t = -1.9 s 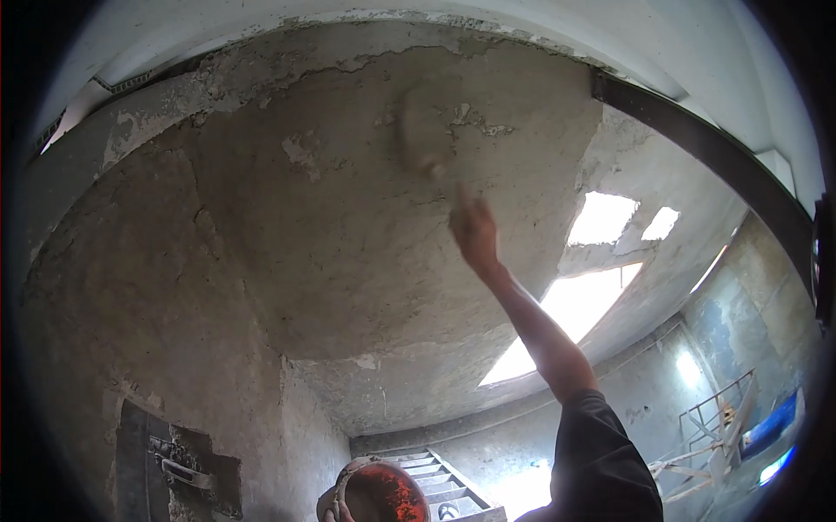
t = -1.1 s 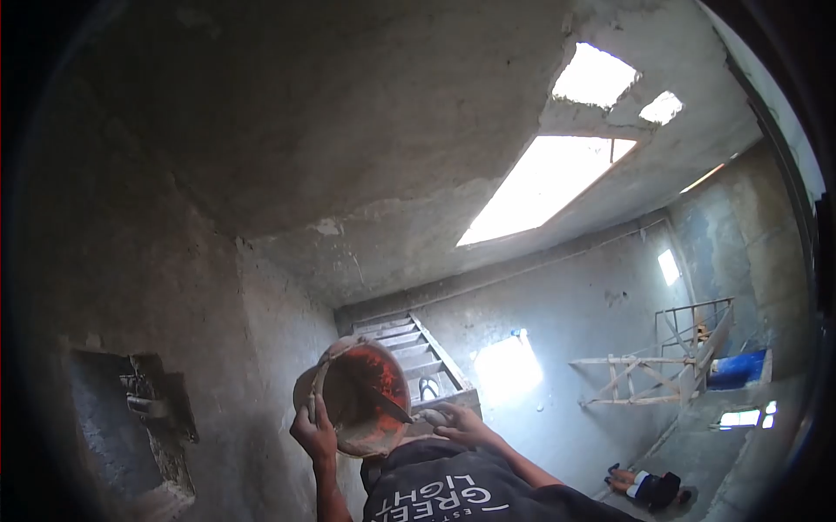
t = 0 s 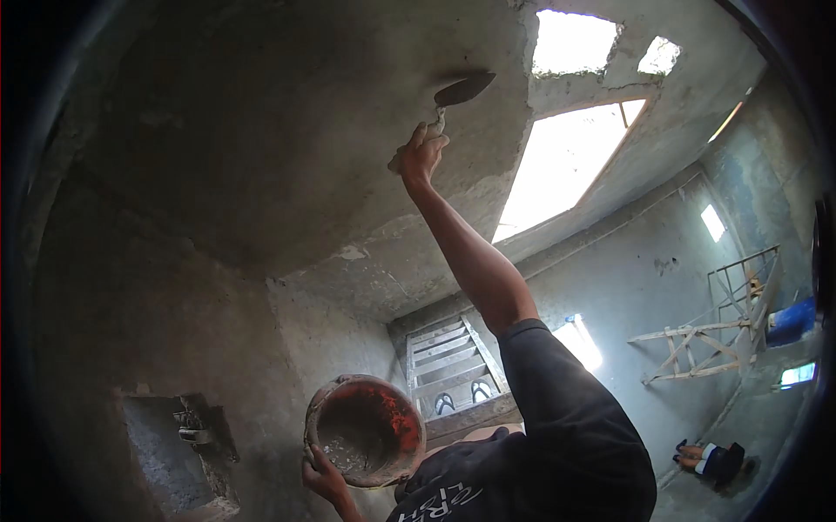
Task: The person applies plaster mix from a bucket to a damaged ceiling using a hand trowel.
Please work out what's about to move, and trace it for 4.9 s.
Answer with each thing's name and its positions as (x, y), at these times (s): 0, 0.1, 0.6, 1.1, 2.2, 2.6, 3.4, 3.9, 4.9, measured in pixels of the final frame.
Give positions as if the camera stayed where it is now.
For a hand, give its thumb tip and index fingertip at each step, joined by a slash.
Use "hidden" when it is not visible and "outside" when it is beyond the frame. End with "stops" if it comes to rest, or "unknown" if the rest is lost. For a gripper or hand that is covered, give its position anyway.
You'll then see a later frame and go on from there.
pointed hand trowel: (452, 99) (448, 95) (441, 102) (385, 101) (421, 402) (434, 414) (425, 434) (449, 392) (331, 20)
orange plaster bucket: (366, 431) (364, 430) (371, 427) (369, 426) (371, 429) (389, 444) (406, 433) (396, 364) (366, 397)
left hand: (313, 448)/(315, 453) (312, 447)/(315, 453) (318, 441)/(323, 449) (317, 442)/(322, 451) (330, 431)/(330, 442) (353, 426)/(344, 441) (354, 410)/(348, 421) (322, 383)/(331, 368) (323, 409)/(329, 410)
right hand: (423, 122)/(429, 134) (418, 119)/(426, 132) (416, 143)/(429, 147) (380, 151)/(396, 149) (464, 408)/(460, 390) (466, 411)/(457, 401) (484, 435)/(464, 418) (496, 413)/(488, 396) (337, 104)/(353, 67)

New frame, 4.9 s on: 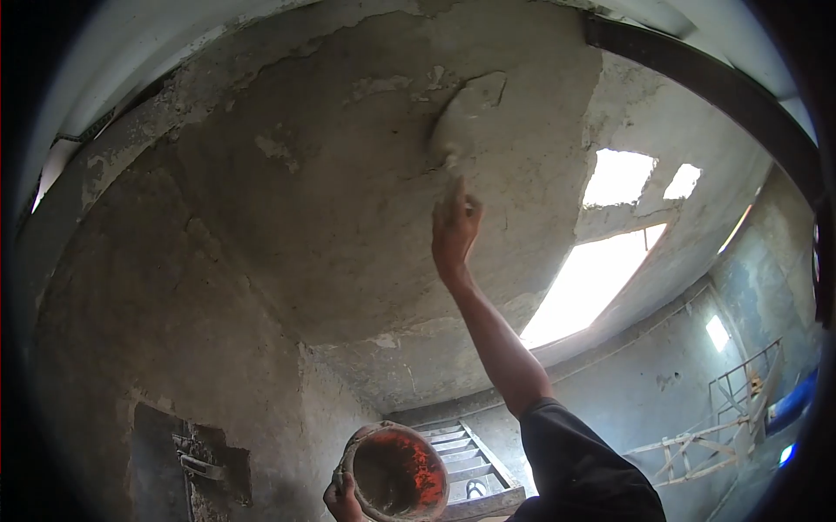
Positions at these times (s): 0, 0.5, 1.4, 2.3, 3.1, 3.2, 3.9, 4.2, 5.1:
pointed hand trowel: (460, 132) (491, 119) (386, 163) (488, 114) (404, 155) (387, 196) (369, 169) (469, 121) (336, 208)
right hand: (445, 208)/(469, 181) (478, 186)/(502, 163) (418, 235)/(425, 202) (470, 175)/(492, 152) (420, 225)/(426, 196) (417, 254)/(421, 224) (406, 232)/(412, 201) (449, 187)/(471, 161) (384, 252)/(377, 224)

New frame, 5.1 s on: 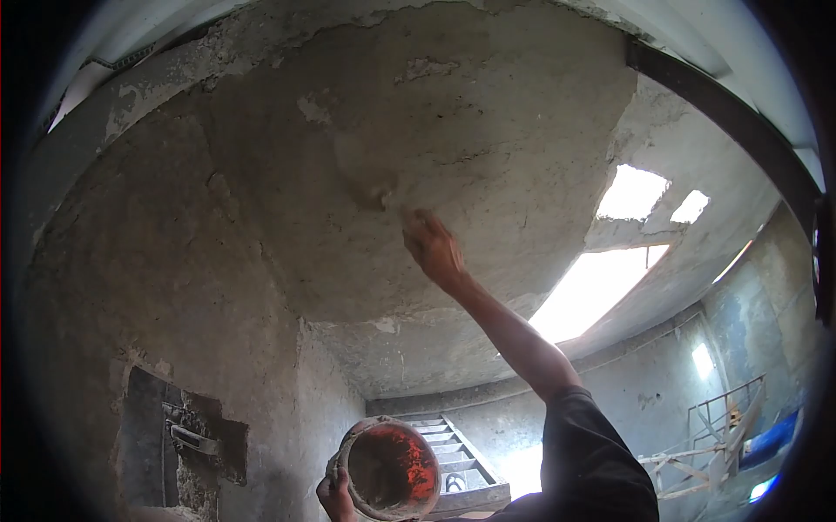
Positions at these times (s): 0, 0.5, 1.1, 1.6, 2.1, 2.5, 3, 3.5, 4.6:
pointed hand trowel: (371, 183) (438, 129) (518, 269) (497, 216) (505, 239) (468, 204) (487, 112) (459, 134) (398, 131)
right hand: (412, 233)/(411, 203) (447, 199)/(456, 174) (500, 285)/(500, 289) (475, 251)/(476, 253) (479, 257)/(484, 262) (449, 251)/(464, 241) (475, 181)/(497, 159) (465, 200)/(480, 180) (434, 194)/(442, 167)

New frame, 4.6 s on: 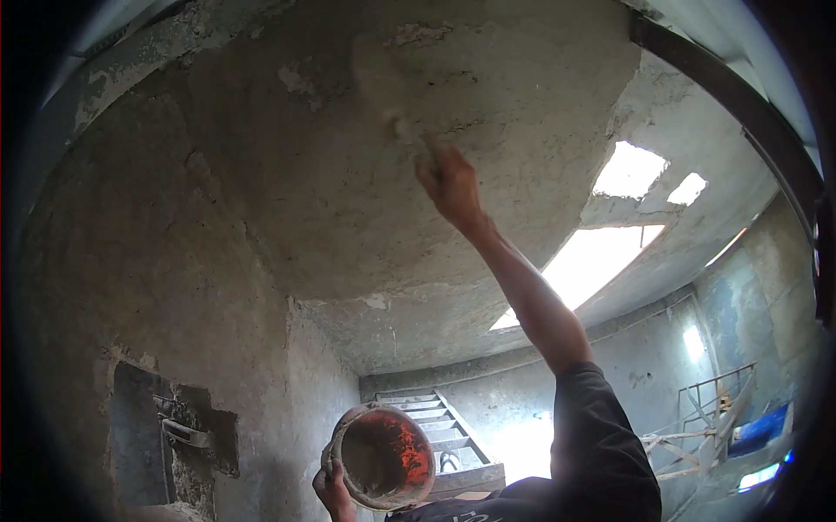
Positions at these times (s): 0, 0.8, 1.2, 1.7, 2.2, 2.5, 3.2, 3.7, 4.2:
pointed hand trowel: (385, 99) (498, 92) (442, 119) (574, 89) (357, 278) (440, 420) (446, 462) (466, 471) (476, 463)
orange plaster bucket: (381, 455) (379, 454) (379, 455) (381, 453) (390, 454) (394, 449) (421, 464) (439, 468) (452, 470)
left hand: (335, 461)/(339, 471) (334, 462)/(335, 463) (334, 458)/(337, 461) (334, 457)/(336, 470) (344, 462)/(343, 465) (352, 463)/(344, 468) (385, 464)/(367, 466) (396, 462)/(378, 456) (413, 457)/(399, 467)
right hand: (425, 165)/(433, 136) (484, 157)/(502, 144) (450, 183)/(462, 163) (549, 129)/(569, 123) (401, 319)/(412, 290) (469, 453)/(474, 438) (480, 489)/(482, 470) (489, 489)/(493, 476) (503, 469)/(501, 459)

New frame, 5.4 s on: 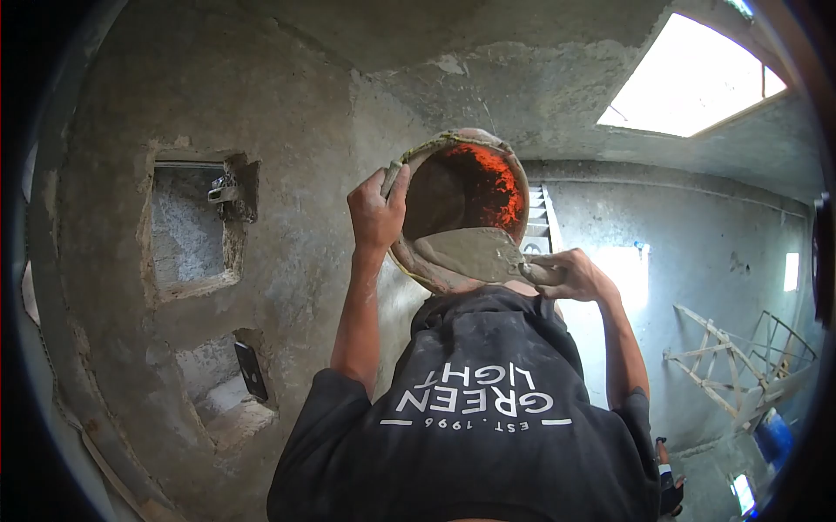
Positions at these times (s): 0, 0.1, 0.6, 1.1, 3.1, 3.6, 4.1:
pointed hand trowel: (481, 256) (490, 235) (533, 9) hidden hidden hidden hidden
orange plaster bucket: (457, 209) (454, 203) (437, 216) (405, 201) (441, 174) (448, 203) (449, 201)
left hand: (405, 168)/(395, 188) (399, 170)/(391, 188) (379, 198)/(375, 204) (353, 209)/(349, 208) (389, 191)/(388, 196) (409, 217)/(399, 214) (409, 220)/(399, 216)
right hand: (546, 292)/(535, 262) (548, 284)/(543, 257) (522, 88)/(528, 70) unknown

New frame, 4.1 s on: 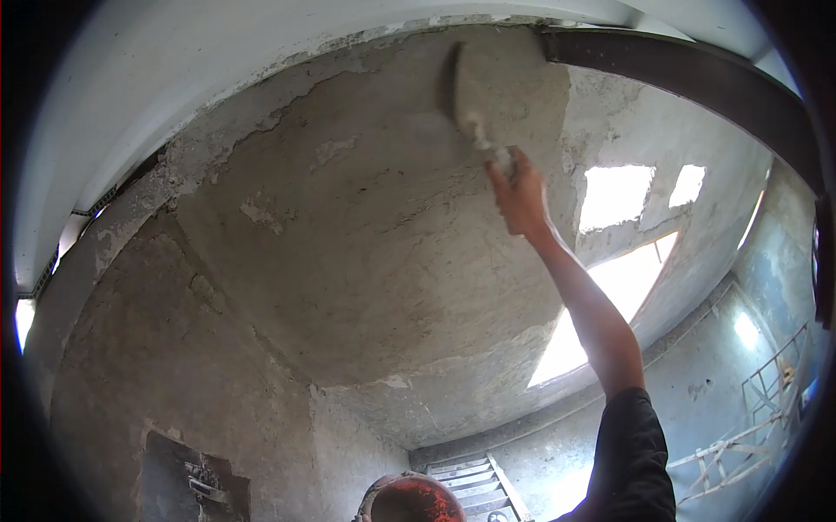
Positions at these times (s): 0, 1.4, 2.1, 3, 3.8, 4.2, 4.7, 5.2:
pointed hand trowel: (478, 104) (534, 71) (494, 117) (520, 89) (491, 80) (367, 129) (433, 92) (508, 86)
right hand: (490, 163)/(510, 147) (576, 114)/(580, 98) (517, 176)/(523, 159) (514, 130)/(529, 131) (487, 118)/(506, 117) (405, 177)/(419, 165) (442, 147)/(458, 145) (501, 127)/(519, 125)

